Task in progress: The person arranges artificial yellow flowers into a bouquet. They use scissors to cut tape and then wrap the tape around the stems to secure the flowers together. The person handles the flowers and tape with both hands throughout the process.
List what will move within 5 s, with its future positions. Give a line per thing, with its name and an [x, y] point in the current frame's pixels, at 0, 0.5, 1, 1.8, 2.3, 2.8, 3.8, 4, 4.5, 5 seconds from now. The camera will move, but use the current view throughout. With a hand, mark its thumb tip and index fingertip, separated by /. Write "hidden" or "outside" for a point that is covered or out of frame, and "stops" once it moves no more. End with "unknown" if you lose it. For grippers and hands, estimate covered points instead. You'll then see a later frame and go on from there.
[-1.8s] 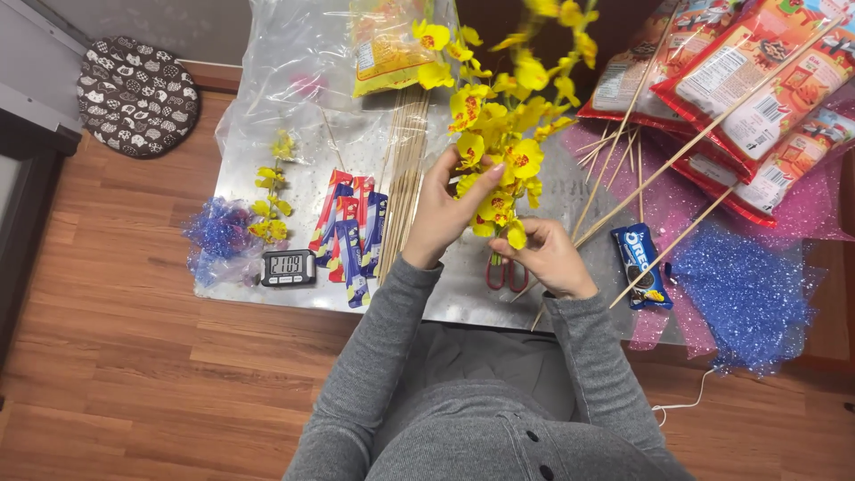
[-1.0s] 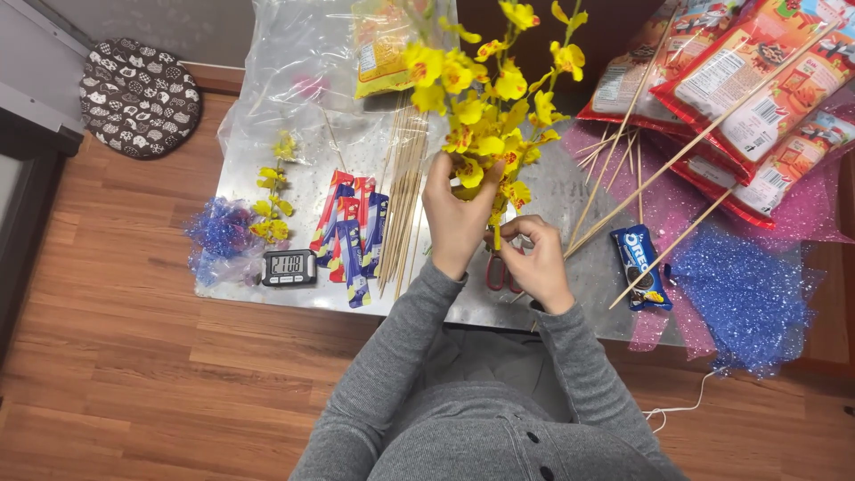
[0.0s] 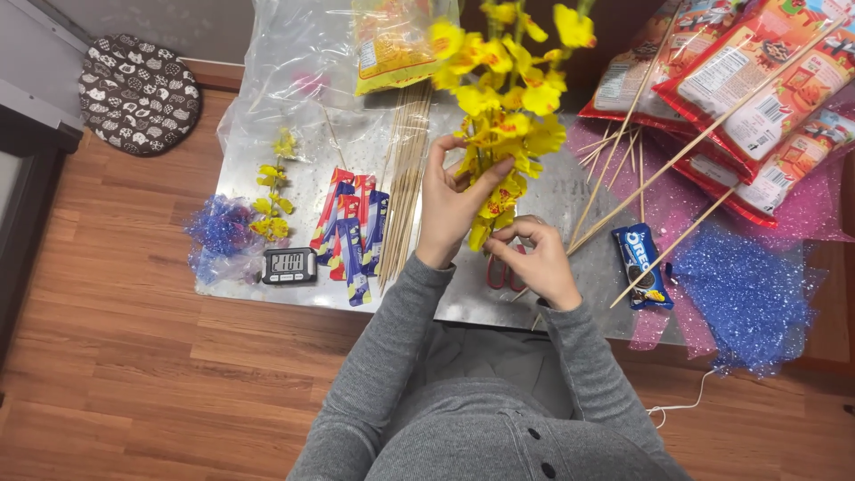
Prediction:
bunch of yellow artificial flowers: [505, 118] [508, 132] [464, 126] [476, 122] [492, 122] [493, 130] [493, 122] [489, 117] [498, 119] [486, 118]
left hand: [512, 170]/[473, 140] [510, 176]/[487, 137] [500, 171]/[476, 152] [496, 168]/[487, 165] [488, 174]/[487, 163] [479, 183]/[488, 161] [502, 221]/[498, 229] [500, 222]/[504, 219] [489, 228]/[471, 191] [496, 213]/[488, 193]
right hand: [488, 247]/[495, 240] [494, 263]/[502, 258] [488, 262]/[488, 243] [486, 256]/[489, 246] [473, 255]/[466, 243] [487, 267]/[472, 269] [499, 253]/[499, 245] [500, 249]/[501, 241] [490, 252]/[498, 247] [489, 252]/[494, 245]

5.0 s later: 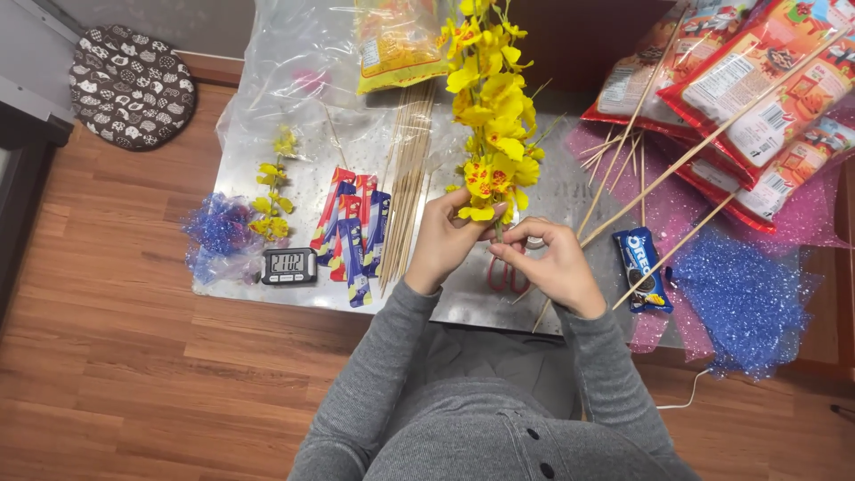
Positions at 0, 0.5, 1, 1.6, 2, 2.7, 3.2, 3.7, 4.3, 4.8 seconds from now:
bunch of yellow artificial flowers: [493, 118] [491, 118] [486, 116] [483, 114] [484, 116] [487, 125] [503, 117] [511, 151] [528, 128] [484, 134]
left hand: [501, 214]/[493, 194] [501, 216]/[494, 193] [502, 213]/[489, 187] [496, 212]/[495, 189] [490, 212]/[490, 188] [490, 215]/[492, 194] [503, 227]/[489, 228] [514, 236]/[520, 244] [506, 236]/[510, 217] [503, 221]/[493, 213]
right hand: [493, 253]/[499, 246] [503, 257]/[507, 242] [505, 248]/[504, 239] [512, 244]/[505, 235] [511, 237]/[495, 217] [504, 250]/[503, 248] [499, 254]/[503, 248] [518, 264]/[521, 256] [504, 256]/[513, 258] [504, 261]/[507, 256]

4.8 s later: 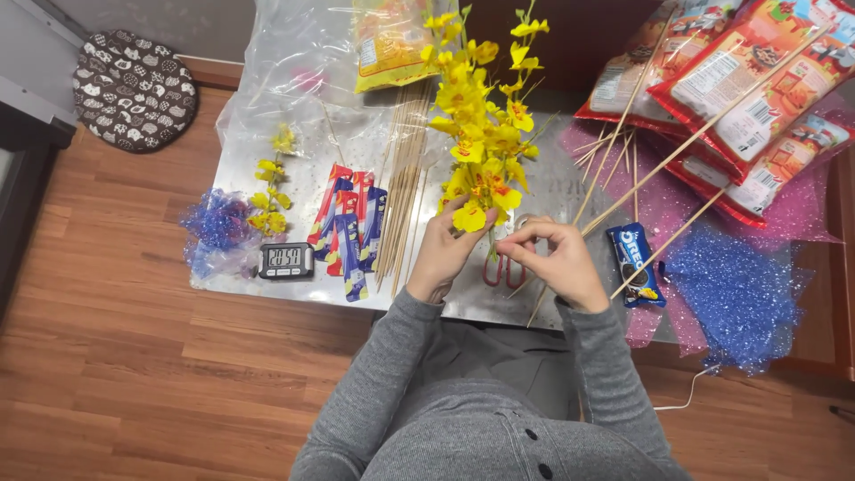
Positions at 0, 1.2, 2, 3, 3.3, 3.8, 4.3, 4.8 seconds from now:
bunch of yellow artificial flowers: [481, 127] [494, 116] [533, 119] [497, 142] [511, 136] [506, 125] [493, 132] [521, 125]
left hand: [499, 212]/[490, 205] [496, 224]/[486, 227] [494, 223]/[505, 221] [509, 239]/[512, 241] [501, 234]/[509, 238] [505, 236]/[491, 227] [499, 225]/[493, 243] [499, 221]/[506, 216]
right hand: [501, 251]/[504, 247] [491, 245]/[494, 241] [489, 246]/[501, 244] [508, 262]/[509, 253] [495, 258]/[500, 253] [491, 253]/[500, 248] [485, 261]/[496, 251] [492, 244]/[502, 245]

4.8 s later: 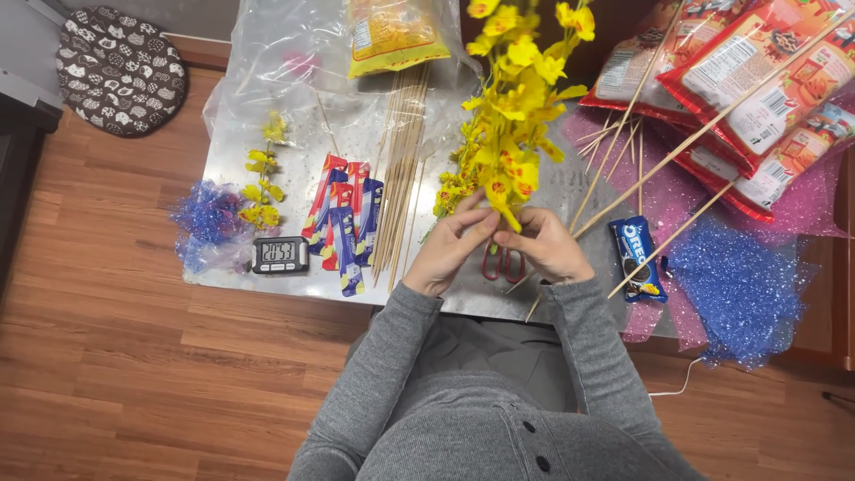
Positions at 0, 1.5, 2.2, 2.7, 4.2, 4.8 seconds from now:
bunch of yellow artificial flowers: [518, 114] [528, 111] [515, 140] [486, 135] [481, 173] [492, 187]
left hand: [496, 216]/[503, 210] [504, 223]/[503, 218] [489, 192]/[491, 203] [500, 199]/[478, 174] [480, 193]/[453, 157] [473, 209]/[473, 183]
right hand: [488, 239]/[499, 240] [502, 242]/[507, 240] [482, 259]/[486, 268] [489, 253]/[491, 255] [504, 203]/[505, 190] [494, 207]/[507, 177]

